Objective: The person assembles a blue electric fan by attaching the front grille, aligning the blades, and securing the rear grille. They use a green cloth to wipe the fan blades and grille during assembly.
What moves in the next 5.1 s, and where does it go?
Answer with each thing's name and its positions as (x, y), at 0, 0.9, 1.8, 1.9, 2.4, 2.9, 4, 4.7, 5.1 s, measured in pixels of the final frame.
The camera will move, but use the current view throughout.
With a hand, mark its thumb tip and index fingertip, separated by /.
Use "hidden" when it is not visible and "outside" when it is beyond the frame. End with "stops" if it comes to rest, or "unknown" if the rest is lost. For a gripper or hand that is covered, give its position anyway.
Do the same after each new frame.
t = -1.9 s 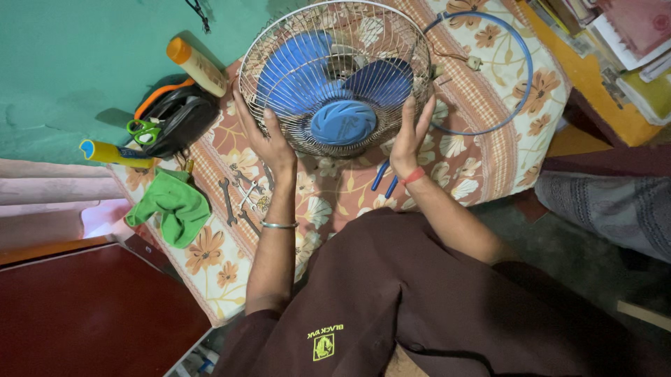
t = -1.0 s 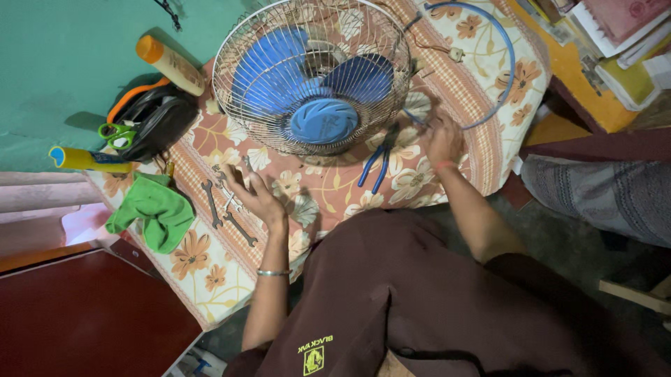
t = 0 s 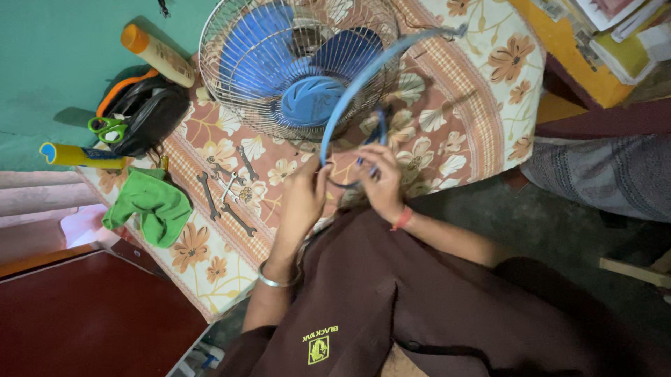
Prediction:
blue plastic fan rim ring: (341, 105) (317, 168) (328, 119) (328, 118) (329, 119) (333, 116) (329, 113) (331, 106) (334, 104)
left hand: (330, 165)/(328, 160) (240, 161)/(243, 156) (248, 119)/(251, 112) (247, 120)/(251, 113) (252, 118)/(253, 109) (255, 116)/(255, 104) (253, 116)/(254, 106) (256, 119)/(256, 110) (257, 113)/(253, 102)
right hand: (353, 170)/(362, 155) (379, 144)/(369, 155) (395, 93)/(389, 85) (393, 88)/(397, 76) (390, 85)/(385, 83) (401, 86)/(407, 70) (402, 94)/(399, 81) (404, 86)/(405, 78) (407, 82)/(411, 61)

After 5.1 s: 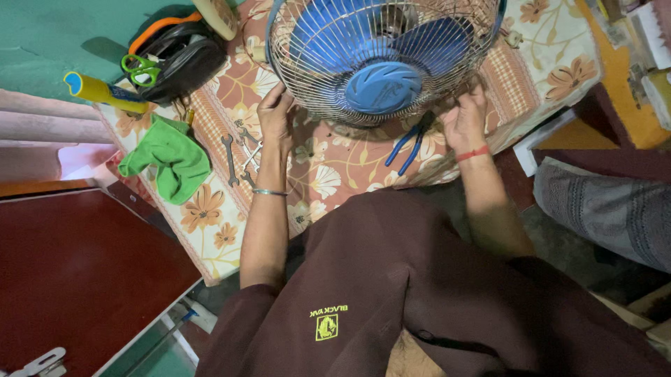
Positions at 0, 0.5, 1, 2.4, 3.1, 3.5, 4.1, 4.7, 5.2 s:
left hand: (292, 91)/(290, 78) (285, 90)/(287, 81) (279, 86)/(275, 73) (274, 54)/(262, 26) (278, 49)/(263, 21) (276, 49)/(264, 19) (266, 42)/(282, 57) (264, 41)/(279, 67) (302, 56)/(263, 34)
right hand: (456, 91)/(465, 70) (456, 89)/(463, 70) (466, 88)/(464, 69) (482, 56)/(491, 27) (485, 52)/(491, 27) (484, 52)/(494, 28) (484, 50)/(491, 26) (487, 49)/(491, 28) (488, 46)/(481, 33)

